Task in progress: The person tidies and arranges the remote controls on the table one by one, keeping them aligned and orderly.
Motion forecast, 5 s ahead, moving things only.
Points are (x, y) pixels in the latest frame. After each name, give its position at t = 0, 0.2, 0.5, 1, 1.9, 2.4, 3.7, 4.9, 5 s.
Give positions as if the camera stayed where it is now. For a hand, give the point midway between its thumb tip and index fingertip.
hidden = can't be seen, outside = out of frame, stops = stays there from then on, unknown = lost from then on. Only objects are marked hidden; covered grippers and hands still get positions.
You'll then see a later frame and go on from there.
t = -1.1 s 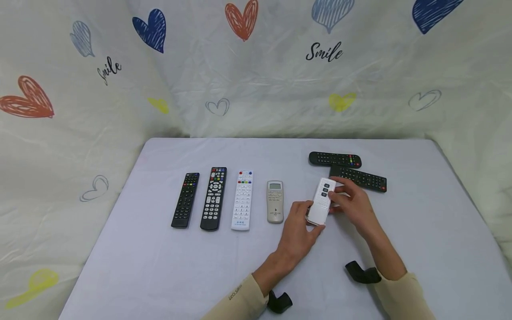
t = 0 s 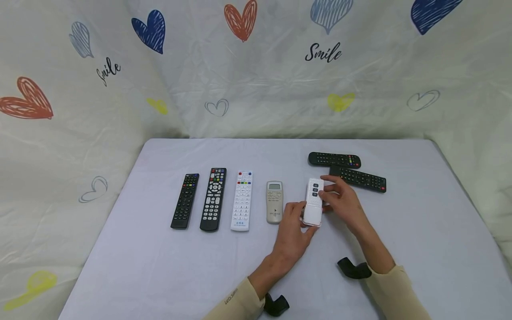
small white remote with dark buttons: (314, 202) (311, 202) (309, 201) (307, 201) (305, 201) stops
left hand: (320, 216) (319, 216) (317, 215) (315, 215) (313, 215) (312, 215) (324, 207) (339, 198) (340, 198)
right hand: (327, 185) (325, 185) (322, 185) (319, 185) (315, 186) (314, 187) (338, 184) (377, 182) (379, 182)

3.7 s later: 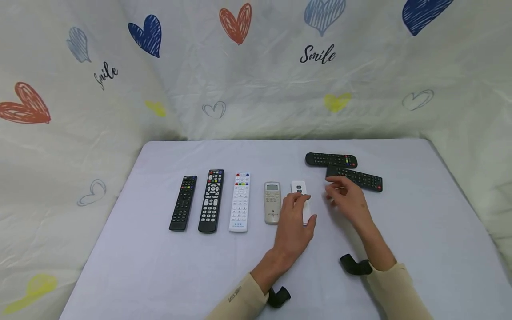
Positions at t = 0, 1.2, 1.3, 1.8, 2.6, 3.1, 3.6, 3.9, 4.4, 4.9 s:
left hand: (321, 207) (335, 197) (337, 197) (342, 196) (340, 190) (342, 187) stops
right hand: (335, 184) (373, 181) (375, 181) (382, 182) (384, 183) stops

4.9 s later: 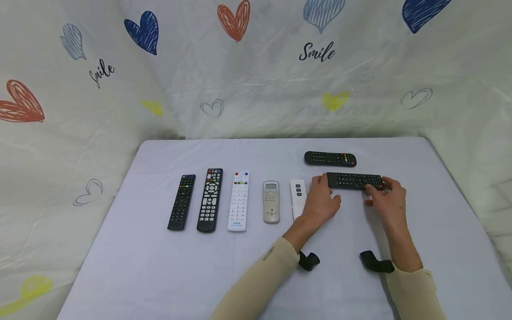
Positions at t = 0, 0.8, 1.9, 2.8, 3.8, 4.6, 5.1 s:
black rectangular remote: (354, 181) (355, 184) (360, 185) (358, 190) (352, 192) (349, 194) (346, 195)
left hand: (339, 184) (341, 186) (349, 197) (357, 203) (356, 207) (355, 210) (353, 211)
right hand: (386, 182) (387, 181) (387, 175) (382, 174) (374, 175) (366, 174) (361, 174)

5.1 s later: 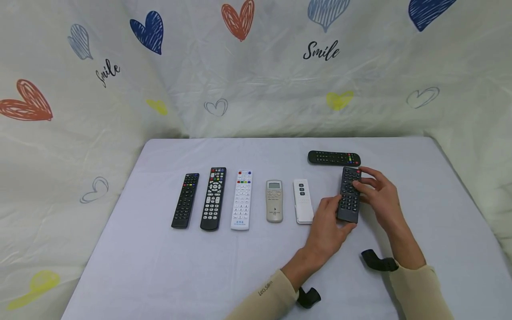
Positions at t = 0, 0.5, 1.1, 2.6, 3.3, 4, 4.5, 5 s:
black rectangular remote: (350, 195) (345, 195) (342, 197) (335, 201) stops
left hand: (356, 211) (353, 211) (351, 213) (345, 214) (345, 214) (343, 206) (337, 186) (329, 172)
right hand: (365, 173) (357, 173) (353, 175) (344, 180) (343, 182) (351, 179) (358, 175) (362, 171)

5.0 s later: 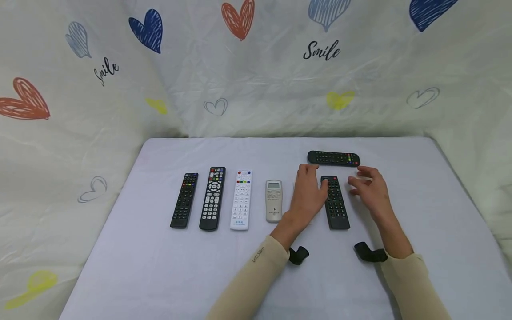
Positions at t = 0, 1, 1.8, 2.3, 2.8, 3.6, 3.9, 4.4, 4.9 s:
black remote with rounded ends: (334, 158) (334, 158) (334, 159) (333, 160) (334, 160) (342, 167) (345, 169) (347, 172) (350, 177)
left hand: (329, 172) (322, 160) (322, 160) (316, 158) (322, 159) (331, 171) (335, 176) (339, 183) (349, 189)
right hand: (362, 172) (366, 166) (366, 166) (366, 165) (370, 162) (373, 162) stops

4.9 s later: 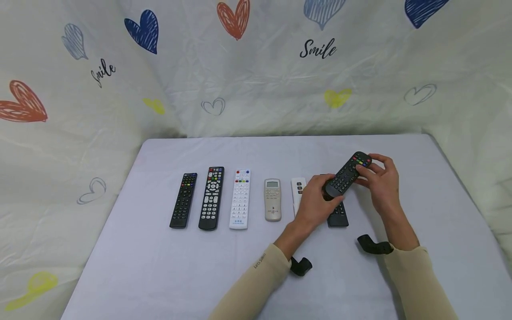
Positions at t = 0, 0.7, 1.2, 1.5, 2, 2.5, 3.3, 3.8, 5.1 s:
black remote with rounded ends: (348, 175) (352, 178) (355, 182) (356, 184) (361, 187) (362, 188) (363, 191) (364, 195) (363, 197)
left hand: (347, 186) (355, 193) (360, 195) (363, 198) (367, 202) (369, 203) (371, 205) stops
right hand: (372, 160) (371, 159) (368, 161) (370, 162) (372, 164) (374, 166) (372, 170) (371, 174) (373, 181)

